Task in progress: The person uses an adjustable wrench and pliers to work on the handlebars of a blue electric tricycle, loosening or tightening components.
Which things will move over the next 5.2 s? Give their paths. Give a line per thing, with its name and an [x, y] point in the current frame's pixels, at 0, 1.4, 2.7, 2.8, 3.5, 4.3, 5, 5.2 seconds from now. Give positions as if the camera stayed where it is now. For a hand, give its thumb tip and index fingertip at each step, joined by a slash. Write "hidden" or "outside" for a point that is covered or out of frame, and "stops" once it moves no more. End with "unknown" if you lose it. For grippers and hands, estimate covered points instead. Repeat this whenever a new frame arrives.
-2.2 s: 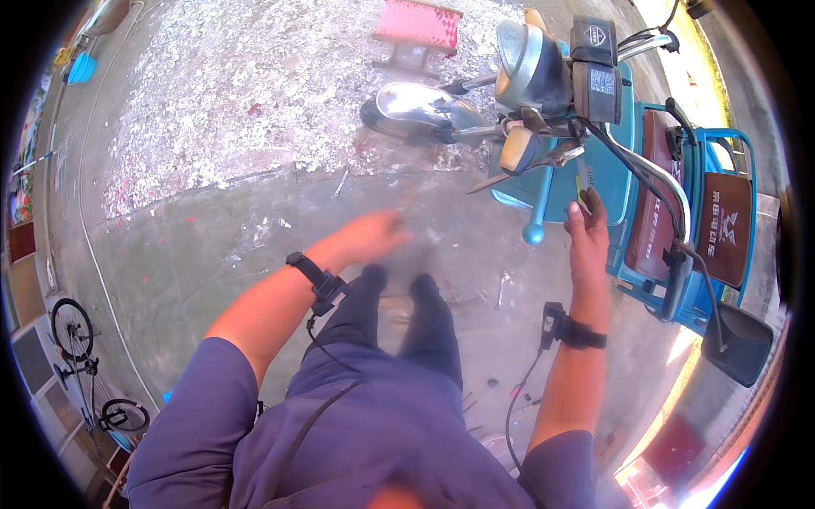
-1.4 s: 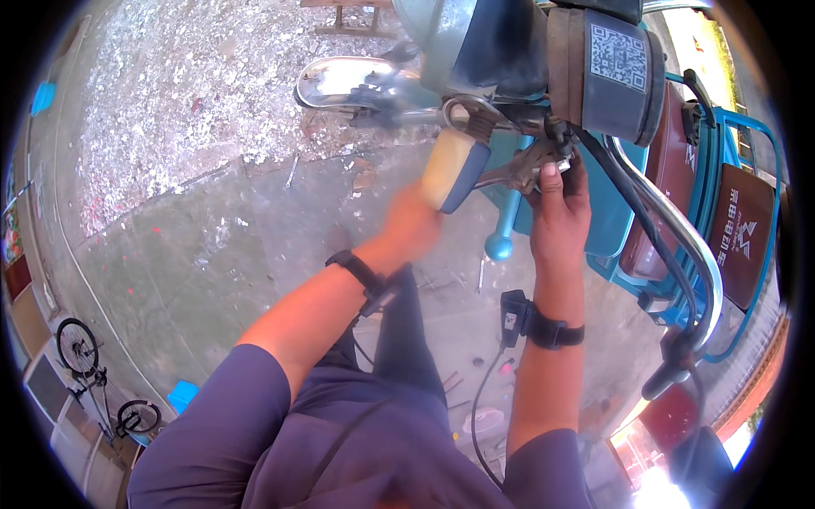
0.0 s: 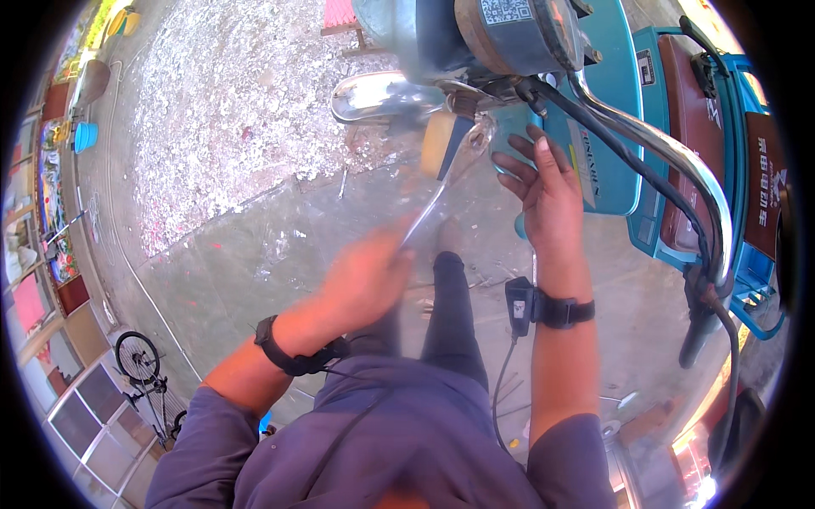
large adjustable wrench: [439, 193] [455, 130] [356, 227] [358, 238] [278, 382] [316, 410] [297, 419] [274, 429]
left hand: [408, 256]/[412, 211] [418, 190]/[426, 144] [361, 276]/[359, 247] [364, 270]/[359, 248] [287, 383]/[279, 367] [314, 402]/[324, 400] [292, 410]/[302, 408] [273, 421]/[279, 420]
right hand: [544, 139]/[527, 129] [541, 114]/[534, 112] [540, 112]/[533, 110] [554, 111]/[545, 110] [518, 182]/[526, 164] [214, 211]/[229, 197] [172, 295]/[179, 283] [168, 328]/[173, 318]

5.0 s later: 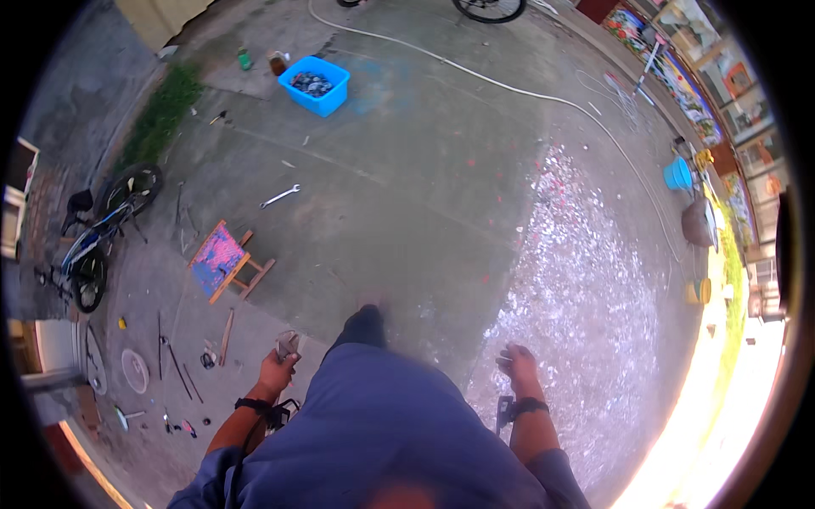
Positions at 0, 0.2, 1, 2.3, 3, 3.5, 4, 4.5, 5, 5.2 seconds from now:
large adjustable wrench: [284, 351] [280, 285] [316, 182] [386, 130] [397, 131] [394, 137] [410, 165] [418, 170] [414, 162] [411, 166]
left hand: [299, 355]/[293, 356] [292, 292]/[287, 289] [323, 185]/[319, 191] [391, 120]/[391, 135] [404, 122]/[405, 134] [397, 126]/[400, 140] [414, 155]/[416, 168] [420, 157]/[424, 174] [411, 147]/[414, 165] [411, 151]/[414, 169]
right hand: [514, 346]/[511, 348] [506, 305]/[503, 309] [529, 196]/[526, 203] [462, 45]/[465, 52] [423, 35]/[425, 41] [423, 33]/[425, 38] [411, 30]/[413, 35] [404, 29]/[406, 36] stops

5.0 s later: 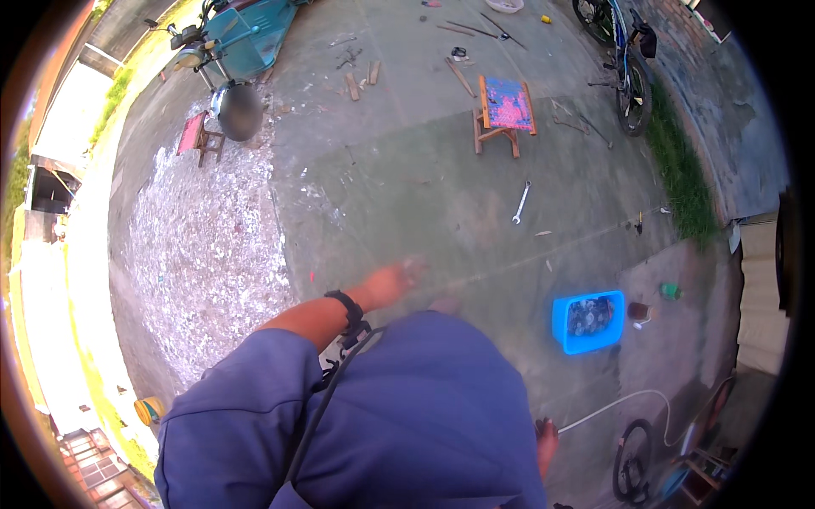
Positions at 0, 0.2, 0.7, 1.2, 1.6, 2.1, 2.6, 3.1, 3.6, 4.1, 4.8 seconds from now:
large adjustable wrench: [406, 274] [407, 269] [405, 266] [406, 267] [407, 265] [405, 264] [408, 285] [401, 221] [473, 319] [559, 324] [431, 130]
left hand: [418, 282]/[407, 274] [416, 280]/[404, 272] [413, 277]/[401, 270] [414, 275]/[405, 270] [411, 275]/[402, 268] [407, 275]/[399, 267] [399, 299]/[391, 300] [397, 242]/[394, 251] [454, 328]/[448, 331] [509, 330]/[520, 309] [429, 137]/[424, 142]
right hand: [552, 420]/[547, 418] [552, 417]/[548, 415] [555, 410]/[551, 408] [554, 409]/[550, 408] [548, 411]/[545, 409] [546, 412]/[542, 411] [518, 436]/[514, 433] [493, 465]/[489, 459] [503, 468]/[498, 461] [624, 342]/[611, 321] [495, 101]/[488, 98]

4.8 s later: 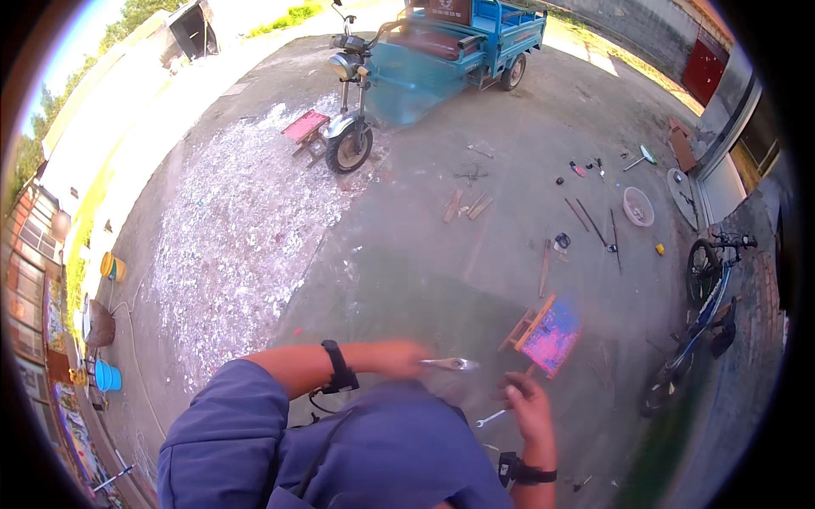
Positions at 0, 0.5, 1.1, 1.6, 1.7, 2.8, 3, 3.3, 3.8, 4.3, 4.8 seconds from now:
large adjustable wrench: [439, 364] [418, 252] [481, 143] [434, 103] [430, 101] [399, 67] [393, 67] [391, 67] [393, 62] stops
left hand: [429, 373]/[427, 365] [420, 259]/[413, 265] [484, 145]/[476, 154] [444, 108]/[447, 117] [438, 105]/[442, 113] [399, 63]/[406, 67] [392, 63]/[399, 66] [386, 63]/[391, 67] [382, 58]/[385, 62] stops
right hand: [506, 389]/[507, 376] [574, 287]/[567, 294] [604, 226]/[600, 236] [574, 125]/[575, 136] [564, 117]/[565, 128] [421, 36]/[417, 32] [424, 36]/[418, 33] stops

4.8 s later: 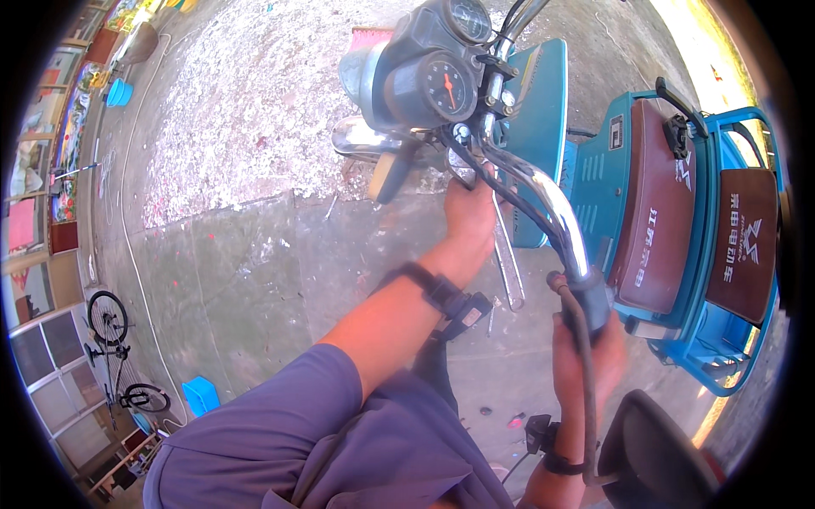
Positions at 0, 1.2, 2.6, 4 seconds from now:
large adjustable wrench: [497, 223] [510, 221] [433, 250] [287, 399]
left hand: [489, 166]/[486, 170] [497, 166]/[496, 167] [434, 262]/[428, 240] [294, 392]/[296, 392]
right hand: [566, 323]/[592, 299] [564, 320]/[591, 306] [588, 322]/[601, 294] [618, 304]/[629, 287]

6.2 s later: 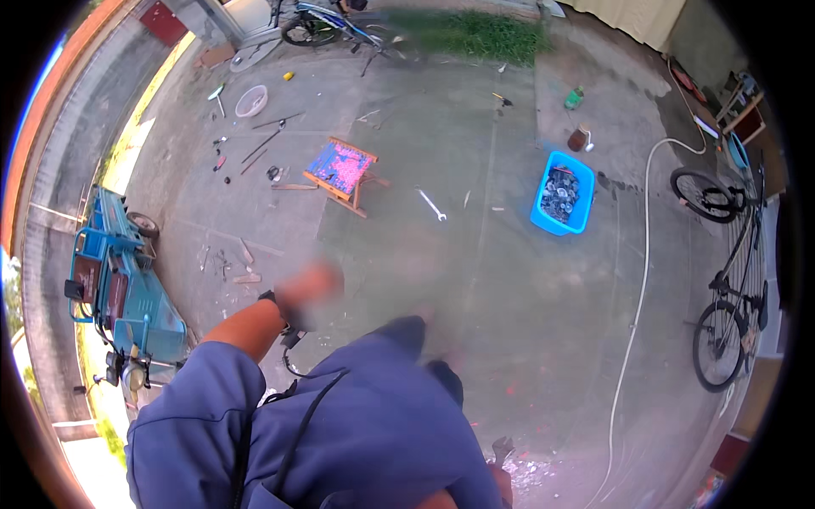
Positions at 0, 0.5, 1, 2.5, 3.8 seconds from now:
large adjustable wrench: [500, 456] [517, 258] [364, 173] [239, 76] [148, 114]
left hand: [342, 286]/[341, 278] [269, 315]/[273, 318] [226, 276]/[231, 280] [170, 155]/[173, 161] [150, 111]/[152, 114]
right hand: [495, 458]/[488, 465] [505, 257]/[509, 267] [364, 179]/[375, 181] [237, 79]/[242, 79] [175, 97]/[179, 98]

